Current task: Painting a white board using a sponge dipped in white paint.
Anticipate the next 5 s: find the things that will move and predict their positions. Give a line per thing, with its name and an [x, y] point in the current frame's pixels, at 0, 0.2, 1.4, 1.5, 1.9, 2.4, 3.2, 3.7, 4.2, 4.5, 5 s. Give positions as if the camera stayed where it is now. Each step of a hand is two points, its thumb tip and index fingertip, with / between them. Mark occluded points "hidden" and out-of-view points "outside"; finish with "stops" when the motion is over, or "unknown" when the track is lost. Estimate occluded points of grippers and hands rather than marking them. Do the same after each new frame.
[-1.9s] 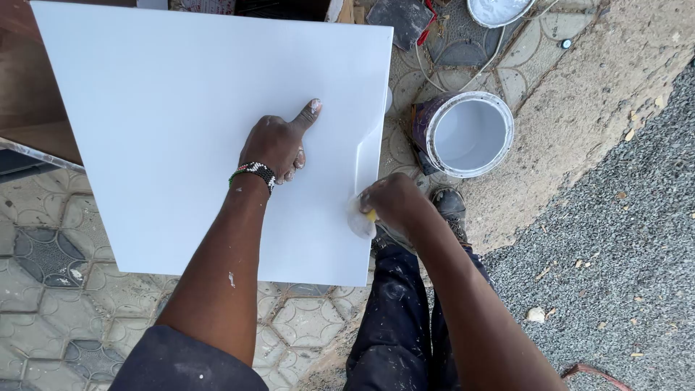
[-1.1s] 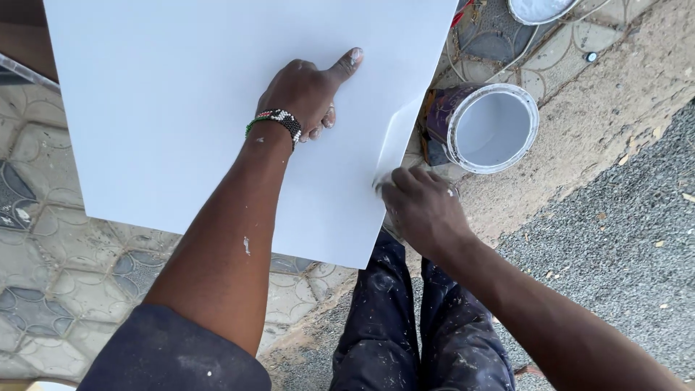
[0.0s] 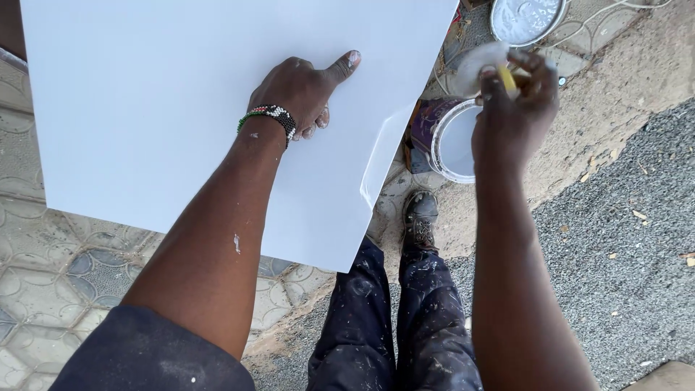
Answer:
paint-soaked yellow sponge: [486, 71] [451, 27] hidden hidden [371, 233] [388, 150] [409, 234] [380, 200] [374, 182] [427, 145] [401, 226]
left hand: [359, 52]/[321, 122] [358, 52]/[318, 116] [352, 51]/[317, 126] [349, 48]/[319, 127] [349, 45]/[321, 124] [345, 40]/[323, 119] [351, 38]/[322, 120] [348, 38]/[323, 120] [340, 36]/[318, 119] [339, 33]/[320, 114] [336, 31]/[321, 115]
right hand: [487, 72]/[511, 56] [457, 29]/[463, 6] unknown

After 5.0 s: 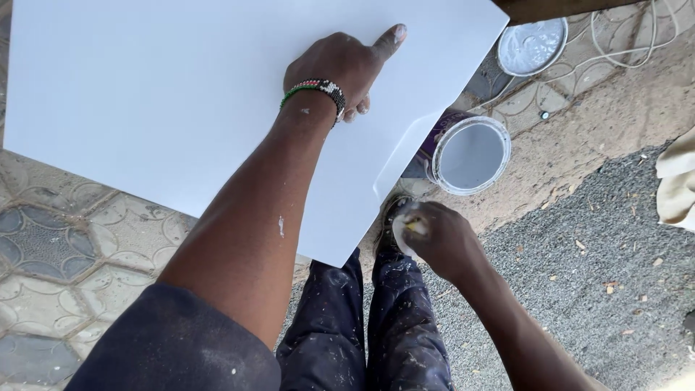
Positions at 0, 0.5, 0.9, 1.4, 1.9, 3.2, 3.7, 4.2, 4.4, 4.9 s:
paint-soaked yellow sponge: [407, 230] [465, 176] [464, 141] [465, 161] [466, 186] [477, 190] [464, 170] [411, 185] [432, 153] [423, 172]
left hand: [404, 25]/[366, 107] [424, 122]/[405, 176] [446, 220]/[447, 229] [438, 195]/[432, 189] [427, 187]/[434, 180] [413, 189]/[432, 181] [398, 187]/[418, 168] [390, 195]/[406, 176] [389, 196]/[411, 175] [389, 199]/[403, 181]
right hand: [407, 230]/[407, 221] [465, 175]/[470, 172] [463, 146]/[466, 144] [472, 153]/[469, 151] [467, 178]/[460, 178] [477, 179]/[467, 177] [460, 176]/[473, 158] [408, 189]/[417, 177] [425, 153]/[444, 142] [419, 178]/[432, 168]

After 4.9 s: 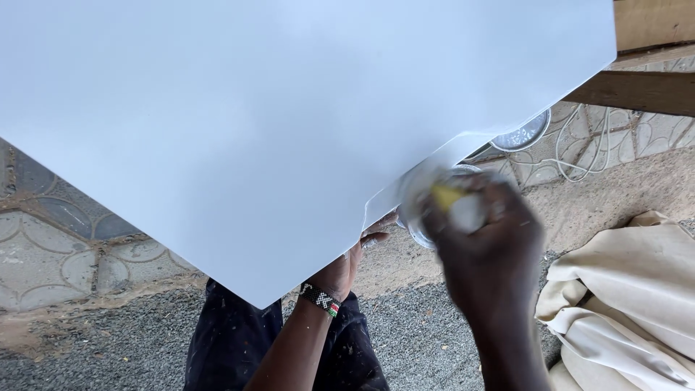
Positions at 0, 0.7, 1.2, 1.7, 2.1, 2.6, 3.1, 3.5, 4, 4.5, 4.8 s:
paint-soaked yellow sponge: [437, 195] [501, 159] [421, 205] [396, 246] [500, 140] [333, 247] [413, 181] [558, 125] [441, 191] [438, 189] [436, 206]
left hand: [354, 217]/[374, 201] [345, 214]/[379, 202] [356, 214]/[370, 203] [374, 222]/[377, 229] [365, 205]/[387, 213] [350, 219]/[359, 226] [366, 215]/[371, 234] [390, 200]/[392, 217] [399, 213]/[398, 215] [405, 211]/[404, 203] [406, 211]/[406, 200]
right hand: [429, 202]/[448, 194] [518, 170]/[517, 166] [431, 200]/[429, 206] [394, 251]/[409, 234] [508, 157]/[526, 137] [343, 235]/[327, 216] [426, 152]/[407, 135] [557, 143]/[544, 120] [436, 198]/[443, 189] [446, 190]/[438, 197] [446, 202]/[444, 203]

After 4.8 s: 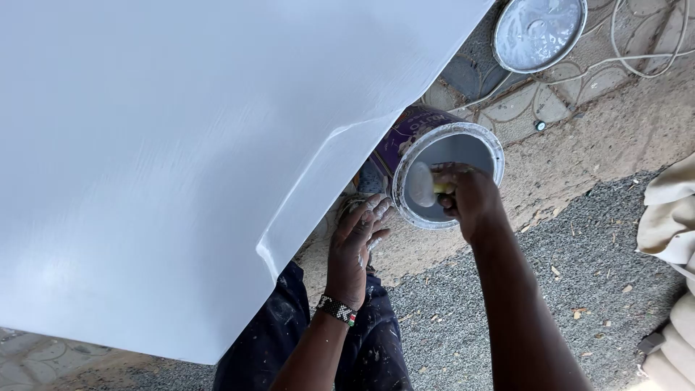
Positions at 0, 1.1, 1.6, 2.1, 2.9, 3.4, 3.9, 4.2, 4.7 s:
paint-soaked yellow sponge: [426, 185] [380, 202] [342, 180] [348, 175] [332, 182] [357, 163] [437, 136] [577, 22] [180, 374]
left hand: [372, 212]/[380, 192] [281, 240]/[311, 199] [274, 248]/[286, 219] [299, 238]/[299, 223] [258, 245]/[268, 218] [268, 246]/[277, 221] [265, 247]/[273, 223] [255, 252]/[267, 226] [273, 247]/[293, 215]
right hand: [436, 178]/[436, 179] [398, 228]/[395, 196] [316, 174]/[355, 155] [340, 149]/[358, 173] [317, 200]/[334, 157] [345, 146]/[380, 151] [451, 112]/[477, 127] [571, 41]/outside [176, 375]/[186, 351]

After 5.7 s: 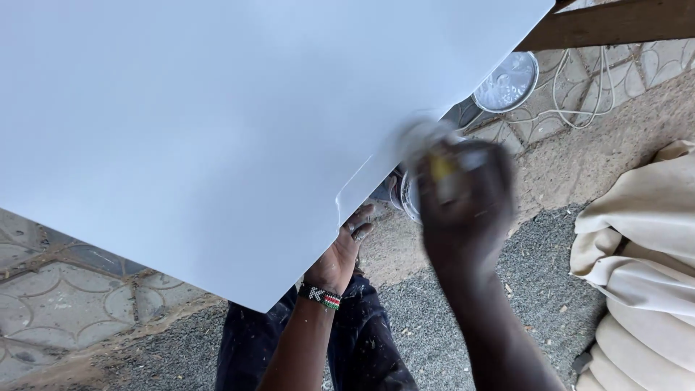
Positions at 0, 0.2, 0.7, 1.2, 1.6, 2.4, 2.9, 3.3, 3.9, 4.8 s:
paint-soaked yellow sponge: [432, 154] [491, 113] [331, 236] [331, 193] [381, 144] [470, 137] [531, 117] [534, 18] [290, 305] hidden
left hand: [326, 213]/[344, 194] [326, 208]/[356, 196] [415, 302]/[407, 331] [475, 41]/[409, 112] [476, 36]/[418, 100] [485, 32]/[418, 101] [490, 27]/[418, 96] outside/[413, 96] outside/[399, 86] outside/[352, 99]
right hand: [428, 161]/[448, 158] [507, 117]/[517, 110] [341, 222]/[325, 215] [326, 178]/[310, 176] [369, 137]/[378, 146] [461, 156]/[469, 131] [523, 109]/[551, 121] [505, 37]/[510, 38] [285, 331]/[287, 311] unknown

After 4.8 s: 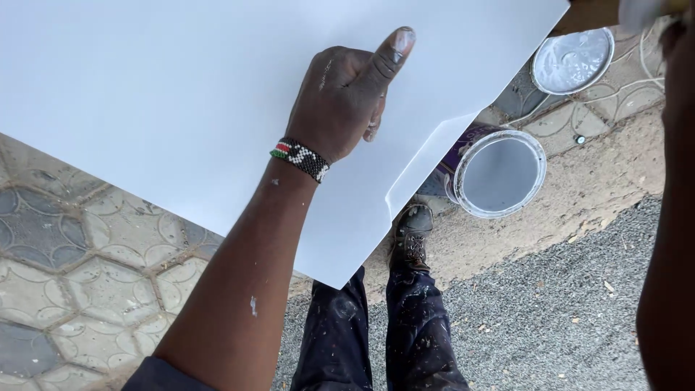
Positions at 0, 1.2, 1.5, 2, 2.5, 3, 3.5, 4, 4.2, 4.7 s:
paint-soaked yellow sponge: hidden hidden [481, 176] [485, 199] [477, 202] [485, 158] [490, 177] [492, 193] [481, 190] [487, 192]
left hand: [407, 41]/[370, 134] [452, 224]/[448, 219] [453, 211]/[447, 203] [451, 201]/[444, 188] [451, 199]/[444, 187] [436, 203]/[430, 194] [445, 198]/[439, 187] stops

